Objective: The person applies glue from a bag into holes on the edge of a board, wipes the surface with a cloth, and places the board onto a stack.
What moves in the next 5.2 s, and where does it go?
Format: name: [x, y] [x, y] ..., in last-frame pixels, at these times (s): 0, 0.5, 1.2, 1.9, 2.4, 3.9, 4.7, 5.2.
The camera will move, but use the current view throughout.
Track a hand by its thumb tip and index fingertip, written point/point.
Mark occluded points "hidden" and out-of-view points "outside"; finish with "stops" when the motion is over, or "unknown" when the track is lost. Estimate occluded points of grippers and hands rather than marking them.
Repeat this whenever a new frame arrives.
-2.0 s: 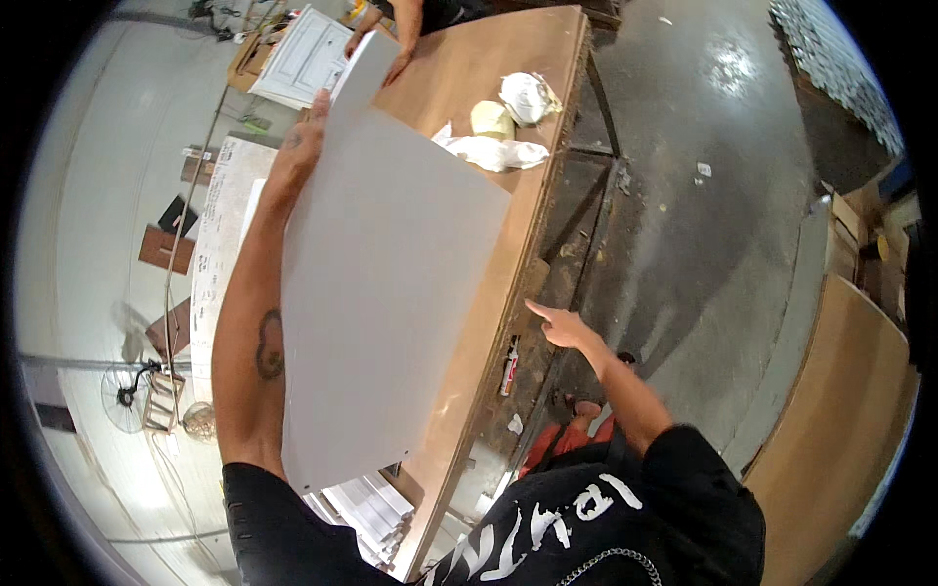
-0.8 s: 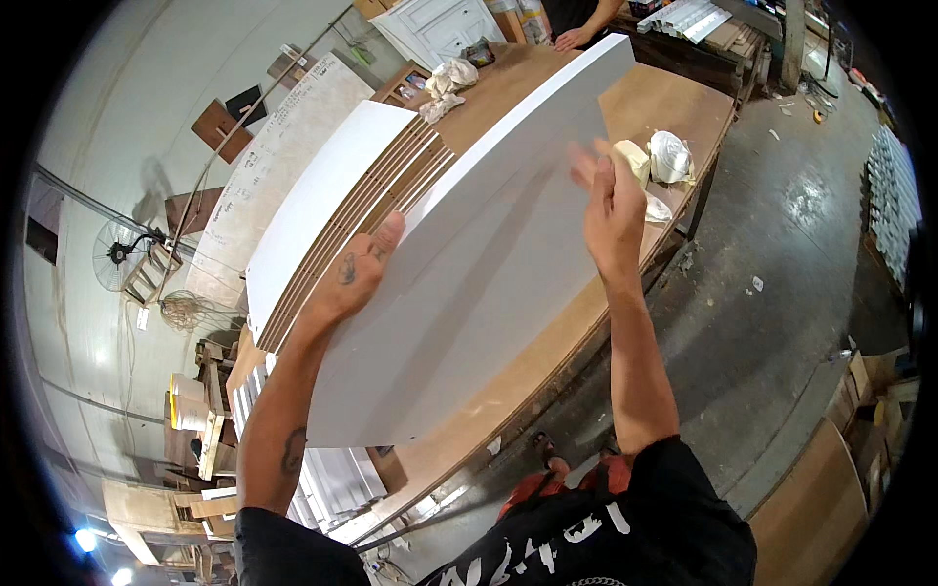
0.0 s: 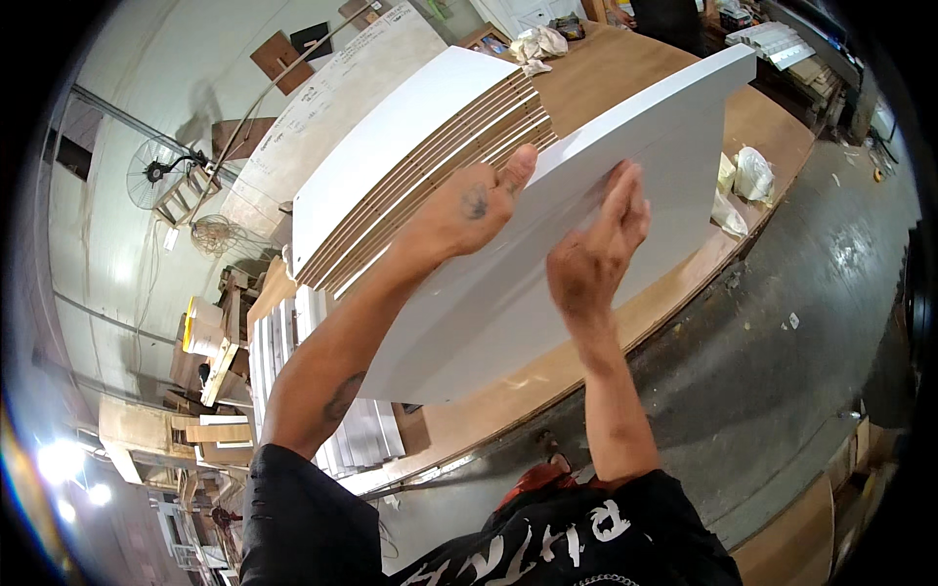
large white board with edge trim: [535, 256] [496, 279] [455, 292] [478, 297] [543, 281] [427, 313] [429, 329] [477, 316]
left hand: [533, 149]/[483, 216] [488, 153]/[494, 178] [488, 159]/[481, 215] [499, 178]/[498, 187] [503, 171]/[490, 176] [427, 216]/[440, 249] [435, 216]/[440, 240] [412, 231]/[414, 195]
right hand: [583, 221]/[634, 169] [539, 286]/[579, 218] [504, 279]/[532, 212] [559, 343]/[598, 284] [601, 383]/[633, 369] [449, 327]/[483, 277] [480, 359]/[525, 305] [570, 411]/[609, 393]

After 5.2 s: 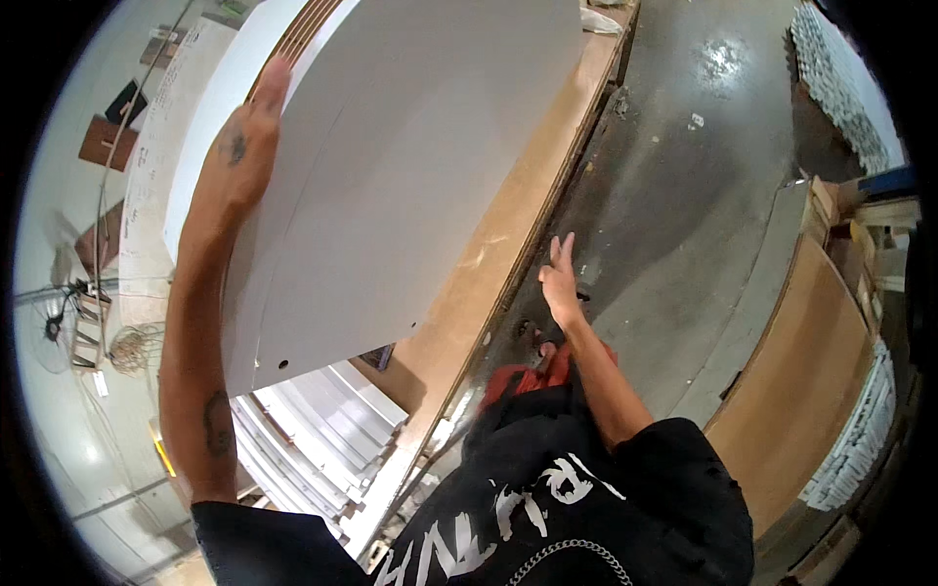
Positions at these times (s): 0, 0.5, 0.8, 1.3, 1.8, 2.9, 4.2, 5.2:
large white board with edge trim: [396, 168] [398, 157] [383, 165] [348, 195] [344, 206] [347, 237] [355, 256] [318, 266]
left hand: [277, 80]/[270, 87] [296, 77]/[300, 129] [307, 51]/[305, 95] [223, 200]/[282, 202] [242, 191]/[285, 234] [246, 203]/[288, 235] [245, 198]/[275, 193] [220, 298]/[272, 307]
right hand: [544, 269]/[571, 233] [553, 258]/[561, 233] [549, 249]/[541, 238] [377, 302]/[381, 311] [323, 305]/[328, 287] [325, 298]/[301, 249] [533, 312]/[548, 278] [334, 352]/[335, 325]

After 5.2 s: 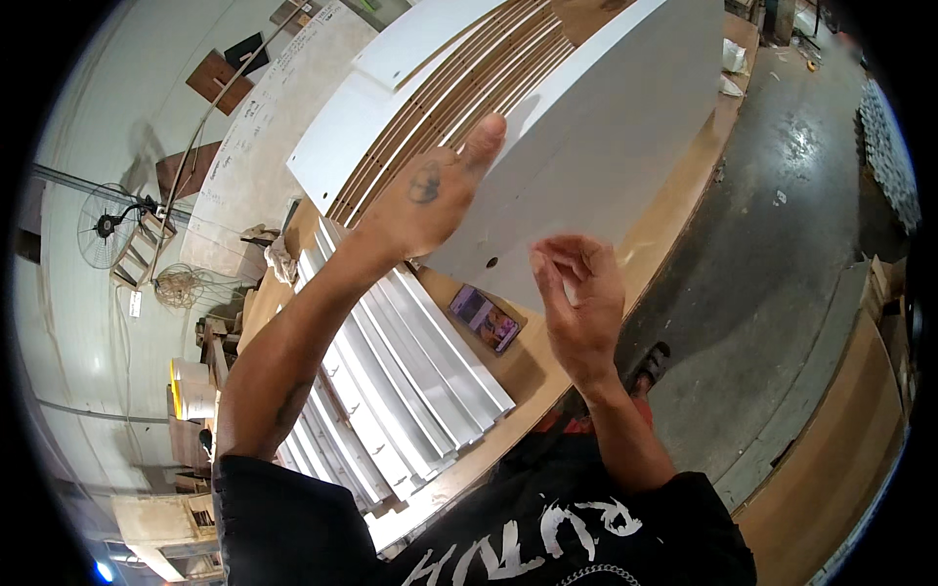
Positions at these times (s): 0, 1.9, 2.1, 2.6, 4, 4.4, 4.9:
large white board with edge trim: [601, 146] [561, 163] [562, 162] [566, 168] [540, 128] [550, 127] [612, 114]
left hand: [508, 121]/[478, 202] [489, 116]/[454, 216] [489, 119]/[455, 216] [492, 123]/[454, 213] [324, 185]/[329, 205] [349, 186]/[349, 225] [432, 159]/[421, 188]
right hand: [542, 262]/[552, 234] [495, 294]/[537, 219] [493, 294]/[529, 225] [500, 312]/[528, 240] [655, 284]/[631, 301] [741, 167]/[737, 170] [694, 59]/[687, 54]

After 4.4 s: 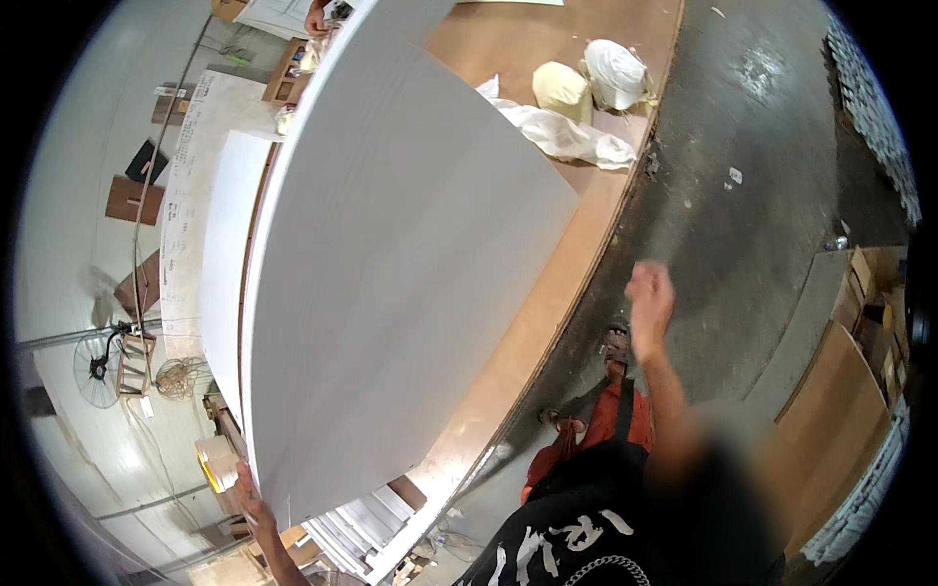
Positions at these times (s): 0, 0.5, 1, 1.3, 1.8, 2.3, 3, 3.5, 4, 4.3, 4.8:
large white board with edge trim: [388, 264] [422, 284] [435, 304] [394, 348] [314, 513] [309, 547] [315, 549] [323, 518] [325, 489] [330, 460] [312, 484]
white wiping cloth: [569, 138] [615, 136] [740, 221] outside [382, 585] [374, 545] [369, 550] [405, 571] [391, 503] [489, 414] [428, 445]
left hand: [241, 475]/[256, 470] [265, 478]/[274, 467] [278, 477]/[279, 464] [275, 472]/[275, 456] [269, 519]/[280, 475] [271, 538]/[299, 511] [282, 543]/[299, 517] [270, 522]/[281, 476] [253, 502]/[285, 471] [256, 485]/[284, 473] [254, 489]/[288, 474]
right hand: [633, 274]/[628, 274] [546, 133]/[537, 120] [859, 288]/[777, 28] [510, 553]/[653, 507] [389, 578]/[391, 549] [352, 513]/[328, 500] [341, 536]/[322, 526] [399, 554]/[391, 539] [375, 476]/[384, 458] [404, 319]/[387, 294] [360, 378]/[333, 347]

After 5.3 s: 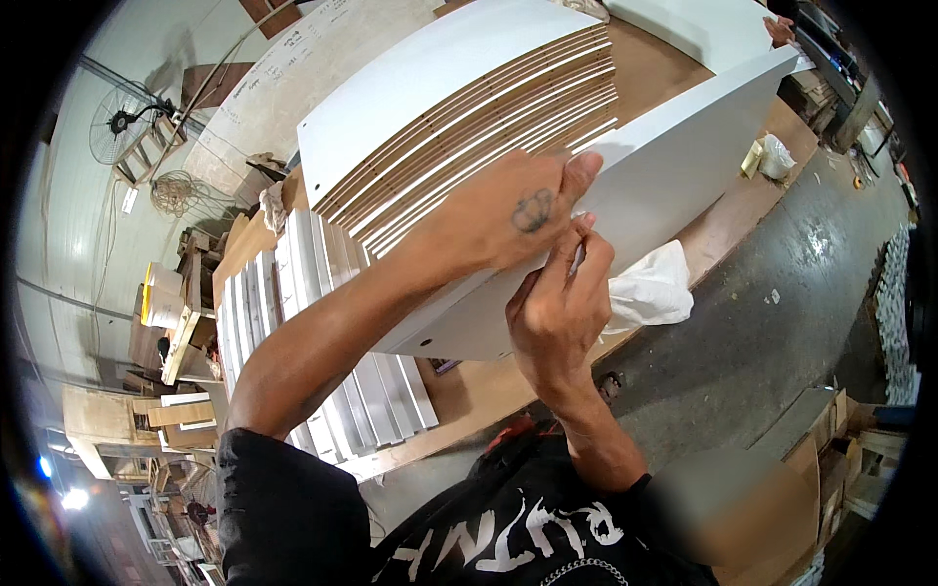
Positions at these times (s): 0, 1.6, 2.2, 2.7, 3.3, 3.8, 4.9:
large white board with edge trim: [623, 212] [725, 151] [747, 136] [752, 142] [685, 199] [679, 319] [669, 262]
white wiping cloth: [645, 289] [794, 247] [743, 142] [746, 163] [752, 173] stops
left hand: [602, 157]/[557, 208] [741, 112]/[706, 68] [769, 78]/[727, 58] [777, 101]/[756, 73] [445, 289]/[421, 314] [459, 410]/[458, 410] [312, 434]/[312, 414]
right hand: [563, 251]/[589, 215] [823, 222]/[817, 190] [761, 110]/[752, 98] [748, 115]/[739, 119] [809, 140]/[798, 161] [772, 168]/[762, 158] [815, 102]/[786, 75]

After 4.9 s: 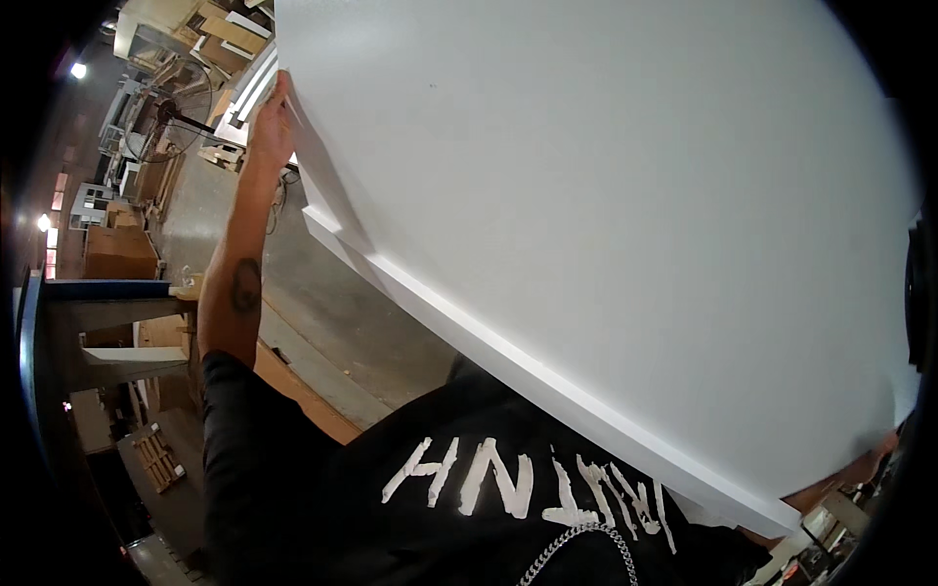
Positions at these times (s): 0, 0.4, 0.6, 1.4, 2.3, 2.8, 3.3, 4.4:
large white board with edge trim: [586, 220] [628, 149] [607, 179] [623, 241] [638, 259] [649, 213] [585, 176] [495, 122]
white wiping cloth: [759, 351] [759, 351] [760, 350] [762, 345] [781, 386] [726, 365] [728, 367] [679, 326]
left hand: [273, 83]/[291, 75] [258, 85]/[275, 73] [287, 90]/[299, 79] [416, 4]/[413, 13] [434, 17]/[427, 34] [463, 13]/[454, 53] [354, 25]/[364, 58] [337, 90]/[367, 82]
right hand: [856, 406]/[870, 358] [822, 347]/[823, 325] [783, 337]/[783, 317] [743, 370]/[750, 371] [791, 426]/[790, 412] [686, 333]/[688, 329] [704, 344]/[710, 347] [619, 285]/[624, 284]

